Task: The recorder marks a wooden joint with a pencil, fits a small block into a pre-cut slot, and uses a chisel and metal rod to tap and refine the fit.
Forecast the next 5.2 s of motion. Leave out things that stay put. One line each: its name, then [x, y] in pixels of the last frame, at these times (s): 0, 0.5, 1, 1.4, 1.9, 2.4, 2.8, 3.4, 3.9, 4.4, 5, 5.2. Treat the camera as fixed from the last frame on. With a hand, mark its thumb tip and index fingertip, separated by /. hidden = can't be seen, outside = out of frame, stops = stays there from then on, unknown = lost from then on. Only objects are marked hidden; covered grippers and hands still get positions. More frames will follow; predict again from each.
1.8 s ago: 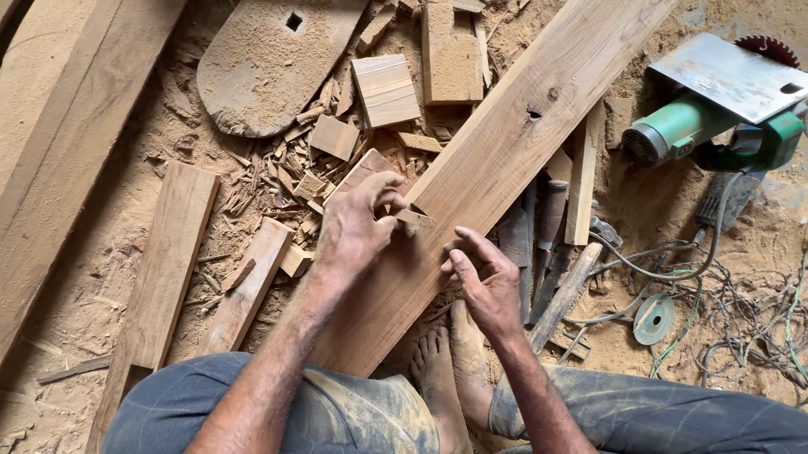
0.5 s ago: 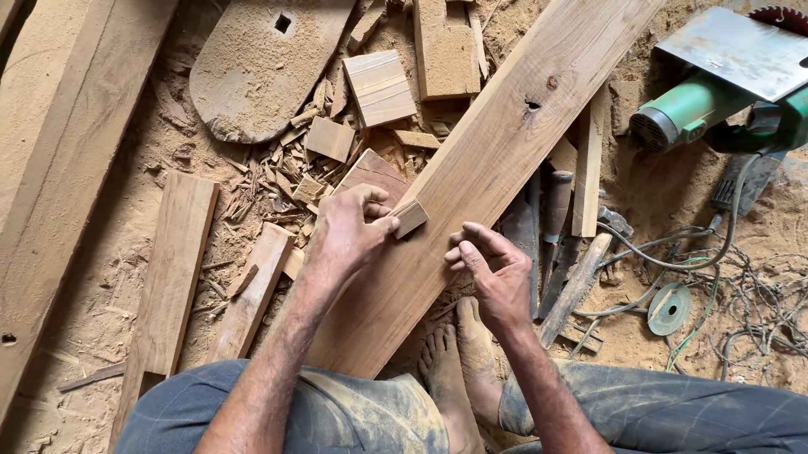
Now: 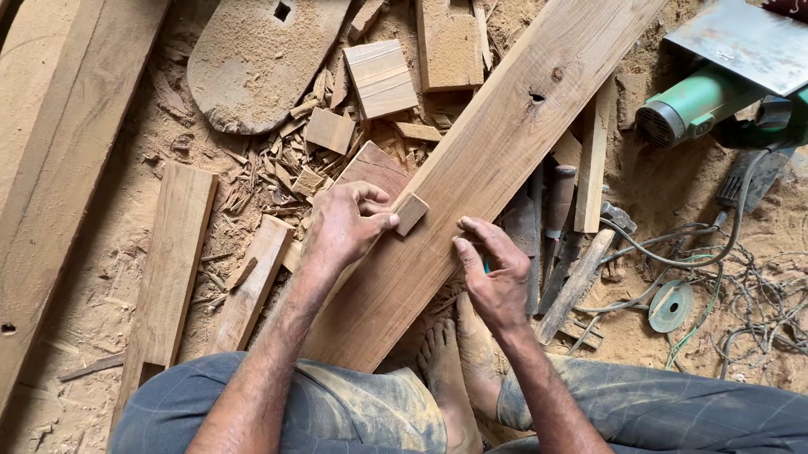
small square wooden block: [410, 214] [408, 222] [401, 224] [404, 222] [407, 217] [391, 223] [389, 215] [393, 214] [374, 247] [341, 337] [359, 450] [359, 450]
left hand: [392, 220]/[383, 202] [394, 225]/[388, 203] [349, 184]/[349, 151] [385, 200]/[376, 175] [401, 206]/[395, 189] [370, 221]/[367, 182] [367, 217]/[361, 174] [372, 207]/[364, 161] [356, 230]/[357, 188] [319, 287]/[315, 274] [326, 306]/[312, 282] [333, 293]/[323, 265]
right hand: [461, 244]/[464, 222] [408, 257]/[419, 214] [406, 250]/[412, 215] [409, 243]/[419, 210] [421, 242]/[436, 190] [494, 213]/[513, 176] [503, 215]/[517, 181] [482, 222]/[487, 188] [435, 238]/[427, 219] [370, 307]/[362, 297] [477, 230]/[475, 216] [521, 195]/[522, 183]

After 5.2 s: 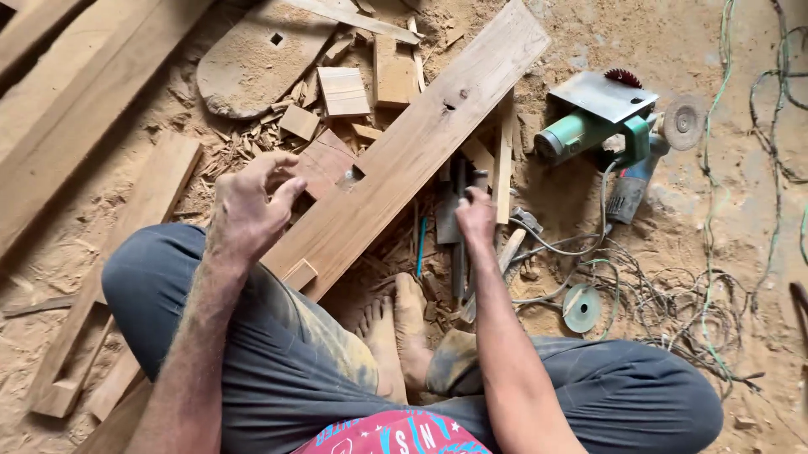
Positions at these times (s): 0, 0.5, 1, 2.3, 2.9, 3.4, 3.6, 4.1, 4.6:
wide chisel with wooden handle: [447, 202] [443, 192] [471, 175] [197, 385] [204, 379] [186, 345] [199, 354] [212, 345] [182, 378]
grey metal rod: [458, 246] hidden hidden [460, 198] [463, 192] [513, 147] [529, 128] [318, 199] hidden
left hand: [296, 179]/[292, 159] [335, 166]/[333, 146] [413, 163]/[397, 127] [397, 269]/[372, 246] [395, 269]/[371, 244] [369, 242]/[345, 222] [368, 250]/[347, 229] [356, 242]/[343, 228] [349, 247]/[332, 240]
right hand: [467, 202]/[468, 194] [433, 209]/[454, 202] [461, 212]/[465, 209] [442, 236]/[443, 226] [444, 209]/[445, 222] [446, 242]/[452, 249] [446, 267]/[462, 235] [420, 279]/[424, 265] [451, 261]/[466, 222]

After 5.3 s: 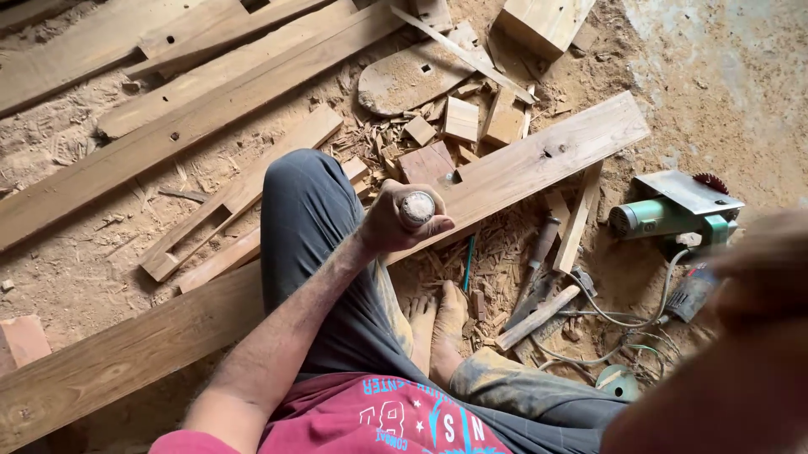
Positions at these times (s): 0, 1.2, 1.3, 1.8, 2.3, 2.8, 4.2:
small square wooden block: hidden hidden hidden hidden hidden [399, 249] [471, 181]
wide chisel with wooden handle: [417, 208] [411, 219] [422, 194] [491, 208] [473, 189] [492, 224] [541, 242]
grey metal rod: hidden [427, 210] [456, 195] [537, 266] [514, 265] [540, 254] [540, 254]
left hand: [453, 225]/[438, 219] [441, 219]/[436, 209] [442, 202]/[435, 194] [509, 223]/[492, 217] [505, 208]/[481, 203] [458, 230]/[447, 184] [457, 200]/[451, 177]
right hand: [521, 262]/[539, 263] [493, 287]/[506, 280] [506, 282]/[518, 280] [499, 301]/[510, 302] [497, 319]/[506, 314] [480, 253]/[476, 251] [529, 252]/[521, 257]

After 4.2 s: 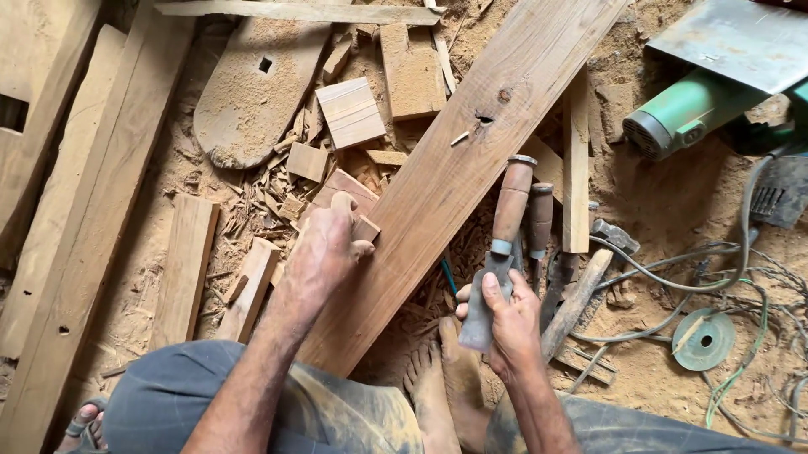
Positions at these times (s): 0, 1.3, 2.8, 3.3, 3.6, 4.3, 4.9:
wide chisel with wooden handle: [502, 246] [500, 248] [491, 260] [492, 268] [443, 295] outside [310, 448]
grey metal rod: [506, 264] [506, 264] [506, 264] [506, 264] [506, 264] [506, 264] [514, 238]
left hand: [371, 241]/[348, 213] [374, 222]/[359, 192] [341, 264]/[348, 259] [346, 304]/[348, 301] [330, 298]/[322, 289] outside/[307, 453] outside/[339, 443]
right hand: [488, 274]/[483, 278] [484, 278]/[482, 277] [479, 281]/[475, 278] [480, 295]/[477, 288] [440, 330]/[436, 315] [500, 280]/[519, 260] [524, 269]/[529, 263]

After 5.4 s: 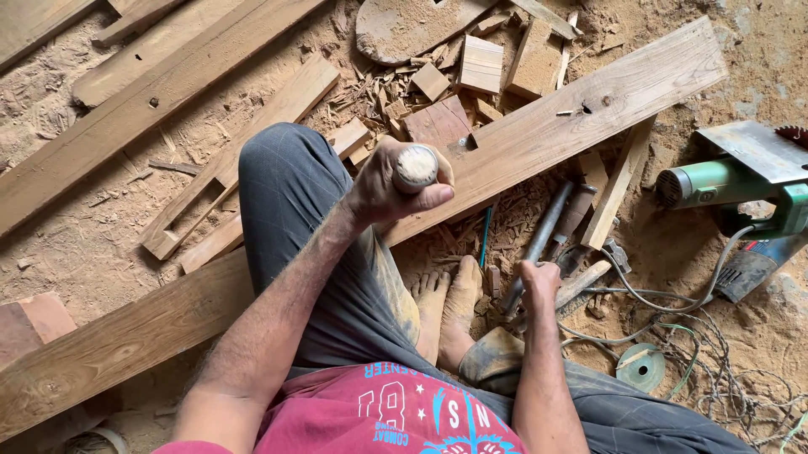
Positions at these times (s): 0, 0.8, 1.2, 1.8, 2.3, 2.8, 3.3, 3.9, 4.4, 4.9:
small square wooden block: hidden hidden hidden hidden hidden hidden hidden hidden [377, 231] [426, 222]
wide chisel with wooden handle: [414, 169] [427, 183] [424, 191] [416, 194] [416, 196] [412, 202] [425, 193] [465, 159] [368, 115] [400, 97]
grey metal rod: [538, 246] [577, 216] [456, 140] [775, 273] [497, 100] [411, 183] [498, 202] [539, 254] [533, 244] [546, 253]
left hand: [453, 199]/[444, 191] [459, 205]/[453, 193] [455, 212]/[450, 198] [447, 213]/[441, 199] [447, 214]/[440, 203] [439, 219]/[418, 165] [451, 217]/[446, 205] [506, 195]/[503, 186] [415, 114]/[418, 91] [402, 119]/[383, 77]
right hand: [524, 276]/[526, 275] [541, 237]/[541, 250] [519, 257]/[549, 245] [522, 223]/[531, 210] [523, 225]/[547, 223] [507, 250]/[511, 241] [508, 269]/[517, 269] [502, 272]/[517, 274] [521, 281]/[525, 277] [396, 239]/[381, 218]

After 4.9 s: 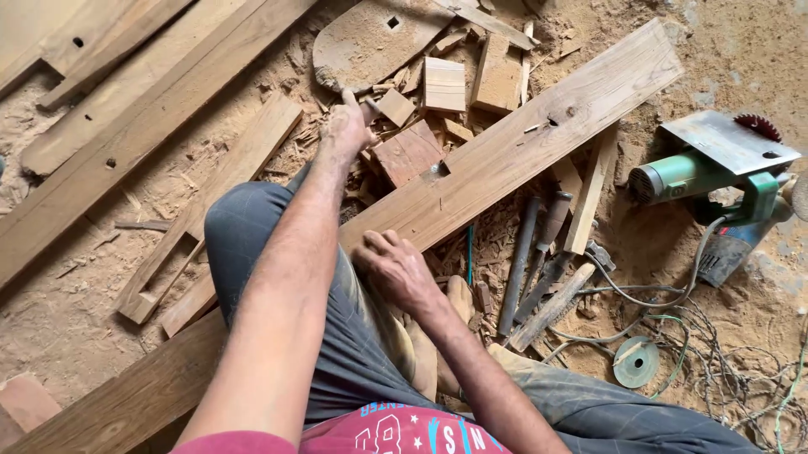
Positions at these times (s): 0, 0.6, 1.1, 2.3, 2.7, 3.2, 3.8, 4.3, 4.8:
small square wooden block: [406, 242] [471, 223] [483, 219] [431, 198] [429, 203] [405, 126] [422, 203] [427, 197] [428, 204]
wide chisel with wooden handle: [362, 116] [326, 166] stops
left hand: [368, 136]/[343, 96] [465, 214]/[462, 193] [480, 211]/[481, 188] [432, 183]/[443, 162] [429, 177]/[437, 170] [421, 147]/[424, 132] [432, 181]/[433, 168] [443, 198]/[439, 162] [441, 197]/[439, 170]
right hand: [378, 267]/[360, 248] [468, 229]/[482, 217] [483, 221]/[489, 211] [477, 248]/[467, 241] [480, 237]/[479, 228] [484, 235]/[483, 224] stops

